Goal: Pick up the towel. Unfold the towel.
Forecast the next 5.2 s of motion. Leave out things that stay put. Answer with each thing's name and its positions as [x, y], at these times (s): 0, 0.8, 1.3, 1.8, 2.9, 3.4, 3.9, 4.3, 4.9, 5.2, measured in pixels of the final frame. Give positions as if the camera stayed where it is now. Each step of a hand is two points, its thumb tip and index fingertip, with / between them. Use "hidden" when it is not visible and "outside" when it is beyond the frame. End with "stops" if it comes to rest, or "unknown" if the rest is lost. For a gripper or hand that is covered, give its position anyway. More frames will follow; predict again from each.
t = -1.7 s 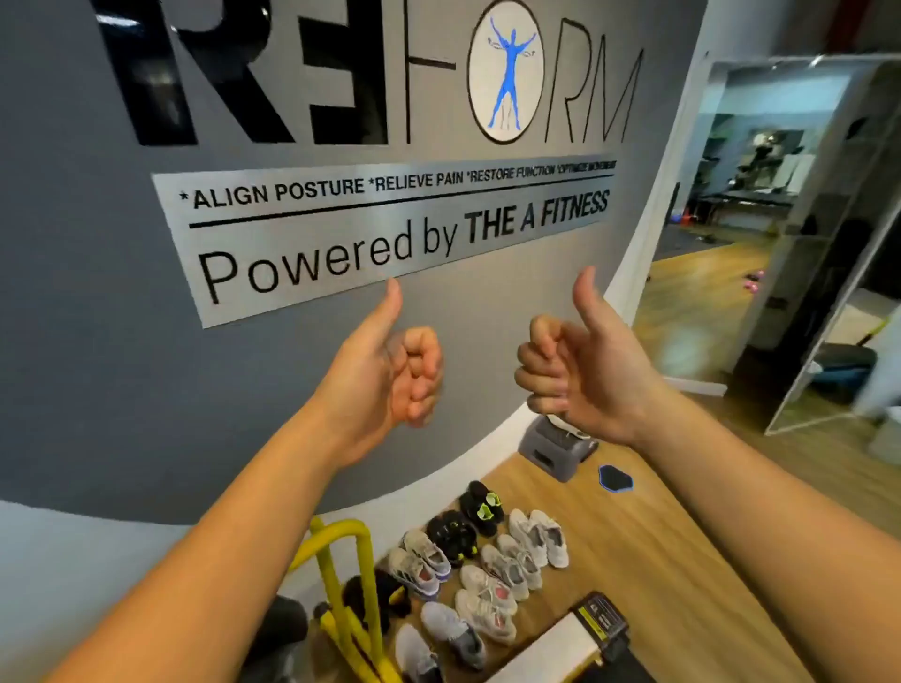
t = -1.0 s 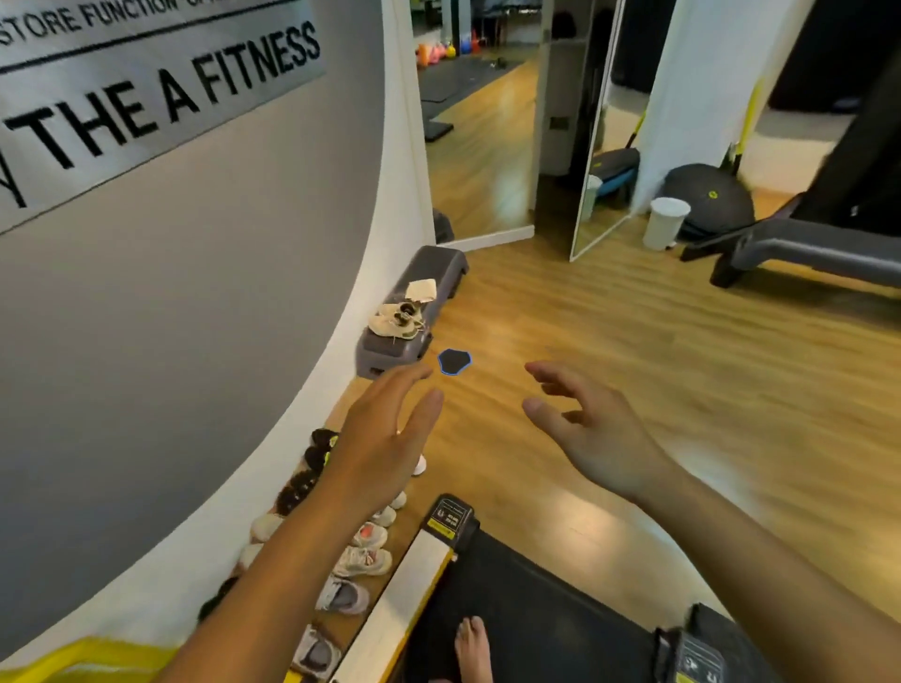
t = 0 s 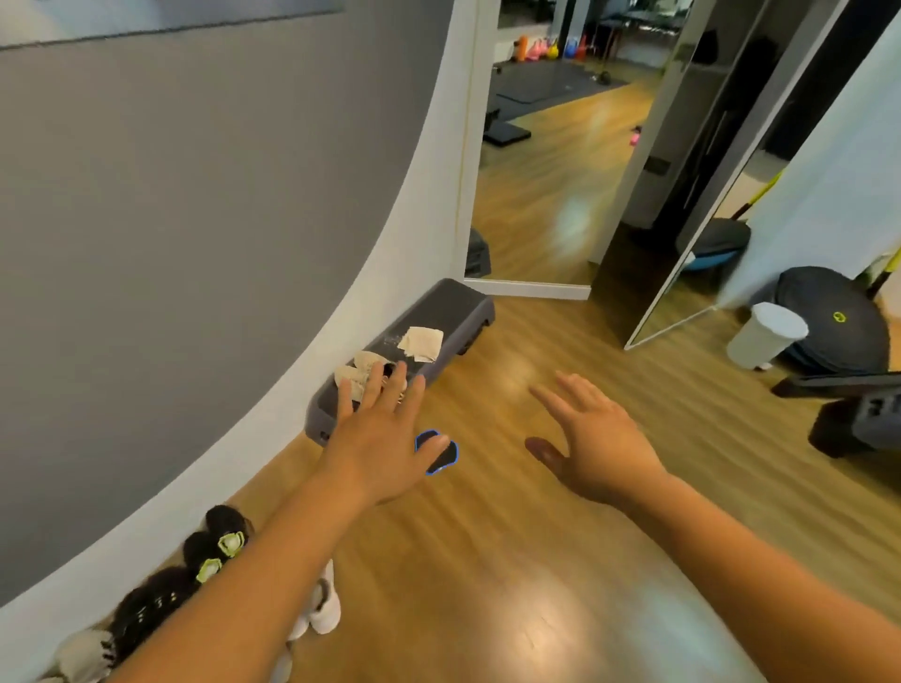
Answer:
small off-white towel: [421, 344] [421, 344] [421, 344] [423, 336] [584, 515] outside hidden hidden hidden hidden
left hand: [449, 424]/[419, 365] [447, 323]/[435, 312] [428, 349]/[417, 345] [424, 352]/[422, 358] [588, 544]/[585, 567] outside unknown
right hand: [524, 435]/[530, 375] [466, 307]/[462, 294] [436, 344]/[430, 340] [430, 343]/[428, 342] [568, 548]/[569, 546] outside unknown

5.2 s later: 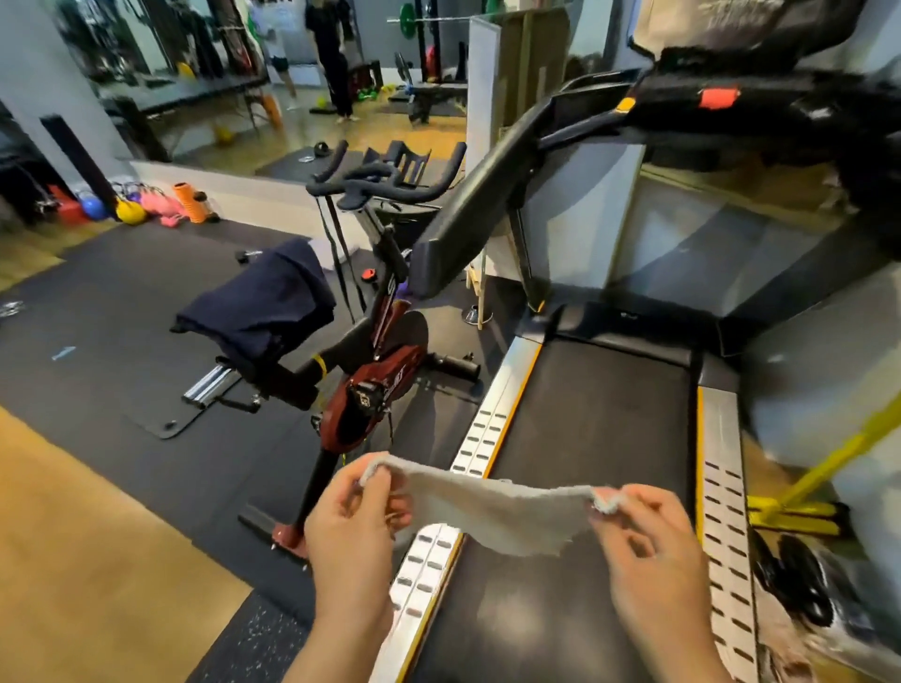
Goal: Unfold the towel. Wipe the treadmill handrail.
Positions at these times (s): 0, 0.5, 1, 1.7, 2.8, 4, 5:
small off-white towel: [496, 510] [453, 278] [439, 235] [444, 218] [427, 246] [430, 233] [444, 206]
left hand: [376, 471]/[392, 458] [361, 294]/[370, 279] [402, 270]/[409, 255] [460, 248]/[420, 237] [485, 265]/[421, 255] [448, 237]/[414, 240] [454, 234]/[426, 230]
right hand: [586, 514]/[586, 506] [550, 279]/[539, 262] [498, 234]/[481, 218] [482, 211]/[480, 210] [460, 223]/[456, 225] [474, 205]/[473, 207] [492, 162]/[485, 163]

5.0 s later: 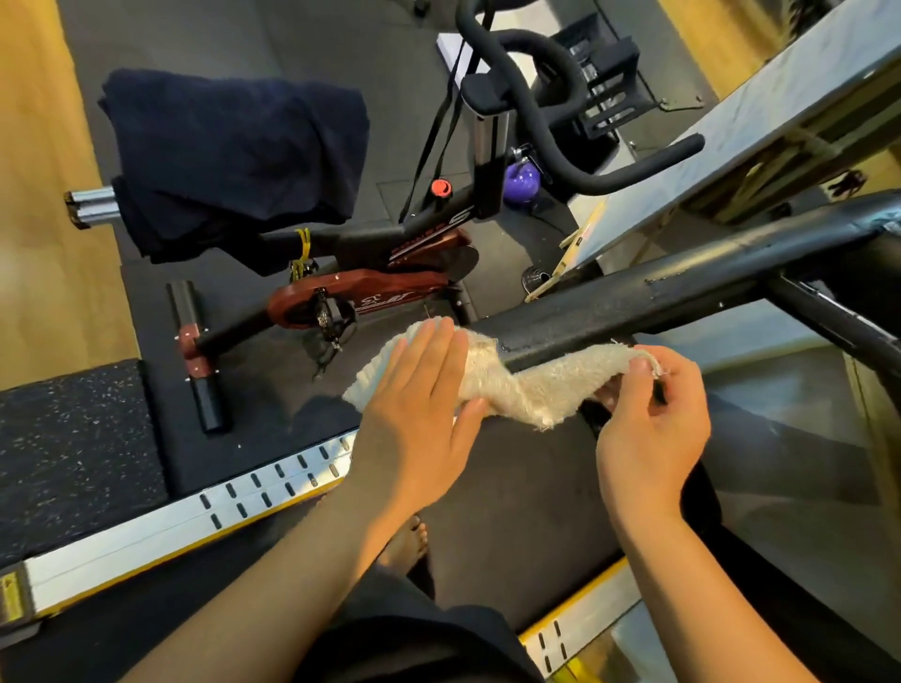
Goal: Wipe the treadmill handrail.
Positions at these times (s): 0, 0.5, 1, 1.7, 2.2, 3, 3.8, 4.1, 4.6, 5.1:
small off-white towel: [486, 373] [475, 369] [459, 378] [460, 382] [496, 366] [484, 372] [460, 389] [497, 399] [513, 398] [495, 371]
left hand: [475, 393]/[454, 333] [490, 382]/[474, 325] [433, 415]/[457, 347] [461, 432]/[471, 357] [427, 425]/[452, 356] [448, 421]/[457, 343] [470, 430]/[491, 357] [502, 384]/[457, 332] [545, 415]/[505, 369] [516, 395]/[530, 314]
right hand: [645, 361]/[634, 345] [606, 353]/[603, 341] [559, 327]/[555, 305] [521, 392]/[520, 351] [571, 345]/[566, 319] [545, 348]/[542, 323] [504, 393]/[509, 361] [533, 409]/[530, 379] [570, 422]/[570, 362] [578, 373]/[563, 349]

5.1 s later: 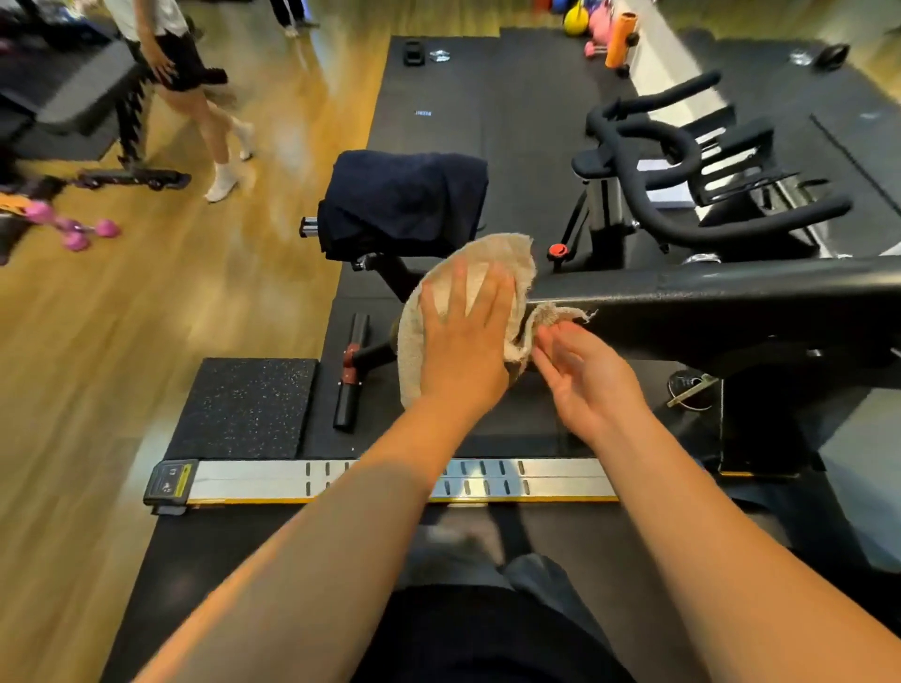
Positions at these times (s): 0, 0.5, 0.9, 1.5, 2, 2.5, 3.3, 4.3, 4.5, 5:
small off-white towel: [474, 313] [516, 310] [457, 333] [418, 342] [433, 332] [447, 331] [460, 339] [443, 334] [427, 336] [479, 306]
left hand: [498, 350]/[508, 266] [523, 326]/[568, 286] [425, 338]/[473, 340] [400, 333]/[449, 322] [413, 331]/[465, 326] [432, 318]/[483, 294] [447, 324]/[484, 304] [410, 324]/[460, 327] [405, 333]/[453, 317] [448, 332]/[492, 303]
right hand: [550, 332]/[551, 318] [515, 350]/[535, 317] [418, 338]/[463, 340] [390, 346]/[390, 336] [384, 344]/[395, 329] [423, 337]/[414, 321] [431, 330]/[479, 330] [420, 341]/[461, 350] [402, 323]/[450, 318] [459, 314]/[504, 323]

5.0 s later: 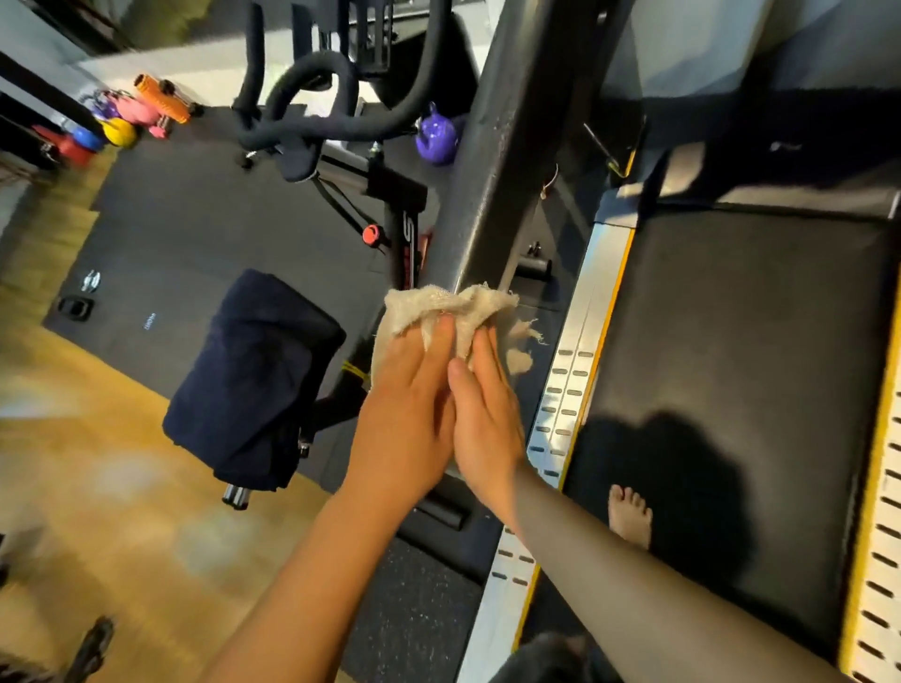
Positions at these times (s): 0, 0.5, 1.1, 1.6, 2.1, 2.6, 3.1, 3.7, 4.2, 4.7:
small off-white towel: [443, 331] [428, 335] [401, 358] [397, 332] [428, 323] [397, 334] [400, 332] [401, 324] [435, 281] [458, 293]
left hand: [460, 379]/[446, 314] [460, 395]/[439, 323] [430, 394]/[385, 332] [411, 343]/[424, 309] [441, 337]/[458, 319] [412, 349]/[415, 303] [410, 355]/[421, 319] [449, 368]/[399, 287] [448, 340]/[463, 268] [465, 357]/[485, 290]
right hand: [450, 357]/[470, 310] [458, 361]/[454, 320] [411, 368]/[443, 309] [358, 364]/[395, 301] [358, 362]/[403, 306] [365, 332]/[401, 286] [365, 363]/[394, 311] [396, 330]/[428, 284] [487, 302]/[456, 288] [489, 335]/[497, 305]

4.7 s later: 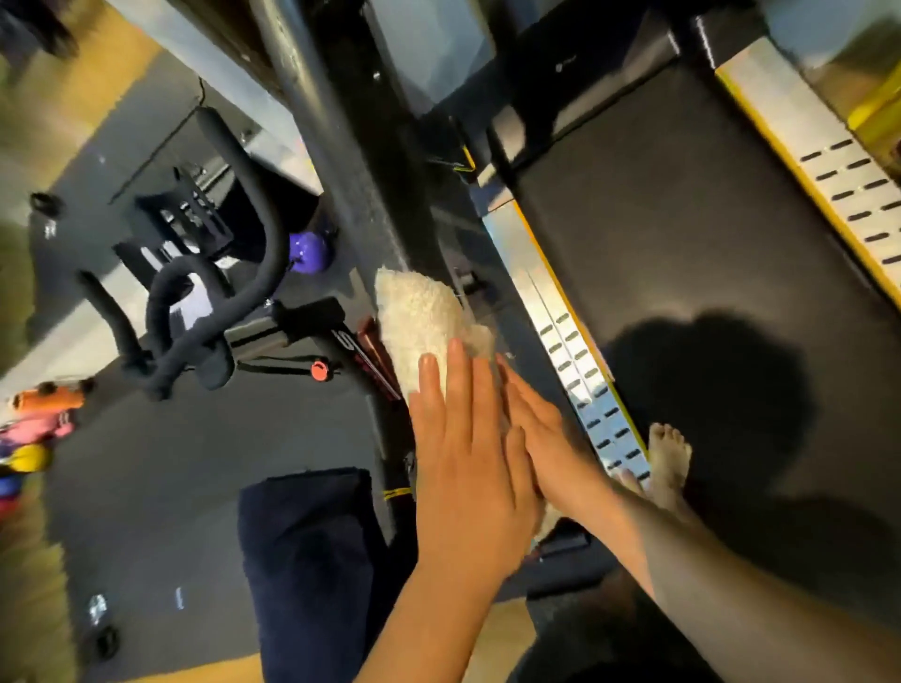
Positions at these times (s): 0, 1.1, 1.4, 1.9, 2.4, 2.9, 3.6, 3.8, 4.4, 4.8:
small off-white towel: [450, 373] [468, 379] [462, 386] [456, 391] [446, 382] [446, 390] [439, 394] [434, 398] [425, 400] [441, 376]
left hand: [507, 424]/[474, 354] [495, 374]/[456, 308] [490, 388]/[474, 327] [453, 375]/[406, 326] [413, 364]/[379, 324] [400, 363]/[398, 328] [413, 377]/[393, 344] [421, 377]/[371, 351] [413, 353]/[369, 315] [429, 354]/[391, 302]

